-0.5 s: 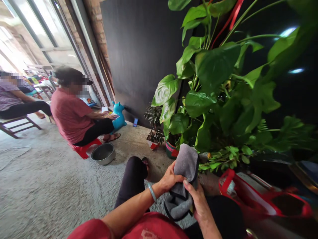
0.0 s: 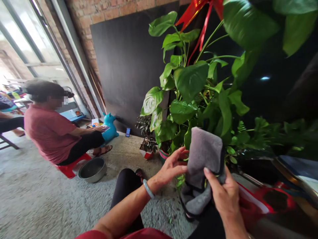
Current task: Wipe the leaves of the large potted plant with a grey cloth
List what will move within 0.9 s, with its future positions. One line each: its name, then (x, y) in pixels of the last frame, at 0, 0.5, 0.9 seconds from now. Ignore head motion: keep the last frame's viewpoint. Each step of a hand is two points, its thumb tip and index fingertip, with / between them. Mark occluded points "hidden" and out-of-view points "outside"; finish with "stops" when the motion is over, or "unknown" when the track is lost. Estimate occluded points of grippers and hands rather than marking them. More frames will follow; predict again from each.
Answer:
grey and yellow cloth: (202, 169) (229, 144) (205, 146)
left hand: (191, 170)/(189, 151) (206, 126)/(210, 122) (193, 118)/(194, 116)
right hand: (204, 170)/(206, 165) (235, 142)/(239, 138) (212, 138)/(215, 137)

